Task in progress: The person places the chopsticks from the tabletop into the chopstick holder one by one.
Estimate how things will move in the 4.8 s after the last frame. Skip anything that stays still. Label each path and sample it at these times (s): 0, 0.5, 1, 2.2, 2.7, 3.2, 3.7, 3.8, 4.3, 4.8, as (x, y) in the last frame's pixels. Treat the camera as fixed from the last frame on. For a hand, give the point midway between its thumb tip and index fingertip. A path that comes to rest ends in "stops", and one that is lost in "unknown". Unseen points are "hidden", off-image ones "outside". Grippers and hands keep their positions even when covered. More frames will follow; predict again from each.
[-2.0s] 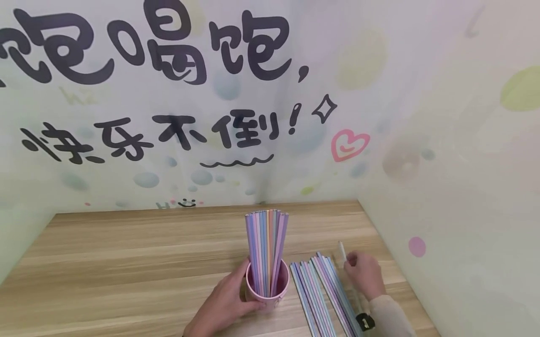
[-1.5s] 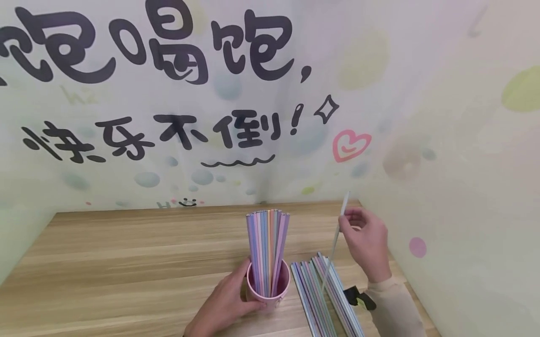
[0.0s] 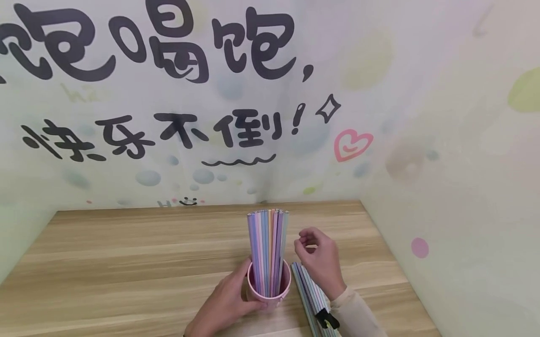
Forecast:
blue chopstick: hidden hidden hidden (354, 297) (356, 297) (344, 246) (326, 209) (313, 216) (287, 245) (283, 253)
right hand: (296, 239) (322, 256) (337, 269) (348, 279) (348, 280) (345, 229) (328, 198) (318, 202) (290, 230) (287, 239)

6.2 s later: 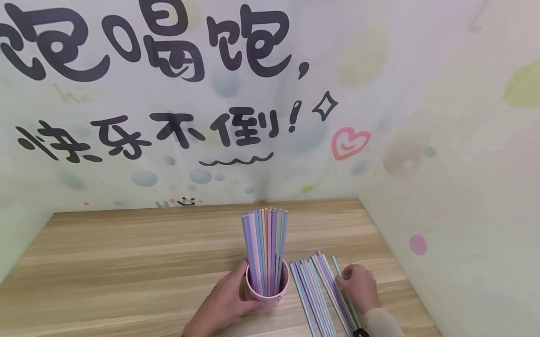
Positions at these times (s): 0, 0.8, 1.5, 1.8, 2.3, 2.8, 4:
light blue chopstick: (347, 295) (345, 264) (311, 224) (297, 219) (282, 245) (280, 252) (280, 253)
right hand: (339, 276) (340, 249) (313, 200) (302, 197) (285, 225) (283, 239) (335, 272)

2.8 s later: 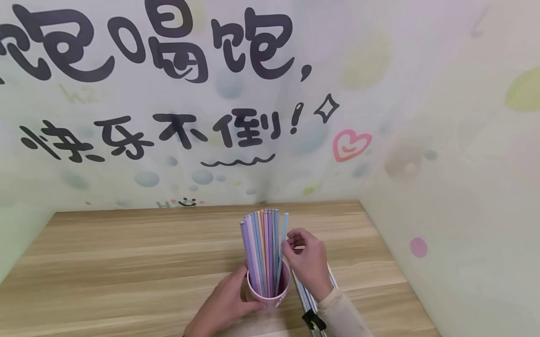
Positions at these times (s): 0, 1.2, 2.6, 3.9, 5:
pale pink chopstick: hidden (337, 294) (346, 289) (289, 236) (281, 252)
right hand: (285, 240) (335, 274) (340, 277) (291, 216) (303, 247)

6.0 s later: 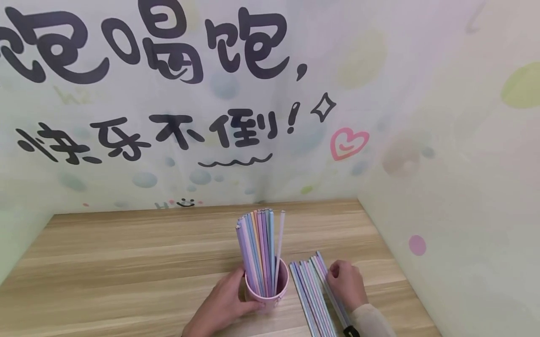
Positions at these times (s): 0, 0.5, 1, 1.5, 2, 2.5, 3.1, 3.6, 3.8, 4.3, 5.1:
blue chopstick: (334, 292) (339, 292) (337, 261) (315, 233) (295, 219) (281, 246) (279, 253) stops
right hand: (329, 273) (333, 278) (331, 247) (316, 211) (297, 207) (283, 233) (297, 238) (316, 252) (319, 259) (326, 271) (331, 278)

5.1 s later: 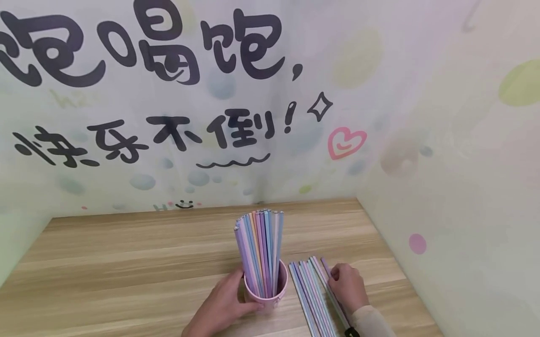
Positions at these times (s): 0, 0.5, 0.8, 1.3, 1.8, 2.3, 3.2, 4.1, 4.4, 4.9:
purple chopstick: (337, 295) (340, 280) (333, 253) (313, 217) (289, 228) (280, 251) stops
pink chopstick: hidden hidden hidden hidden hidden hidden hidden (331, 291) (336, 290) (345, 272)
right hand: (330, 277) (333, 263) (331, 229) (319, 195) (295, 204) (282, 234) (312, 249) (320, 267) (326, 270) (336, 254)

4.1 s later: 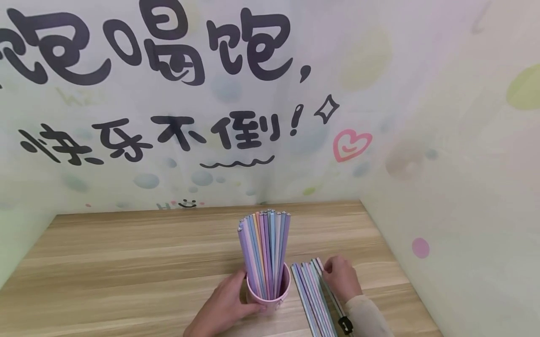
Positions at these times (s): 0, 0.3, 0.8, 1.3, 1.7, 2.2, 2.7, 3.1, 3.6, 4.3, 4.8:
pink chopstick: (333, 296) (339, 295) (348, 278) (334, 252) (323, 228) (296, 235) (285, 256) stops
right hand: (323, 272) (328, 275) (340, 259) (330, 223) (328, 199) (303, 209) (288, 236) (291, 236) (310, 249) (318, 268) (322, 278)

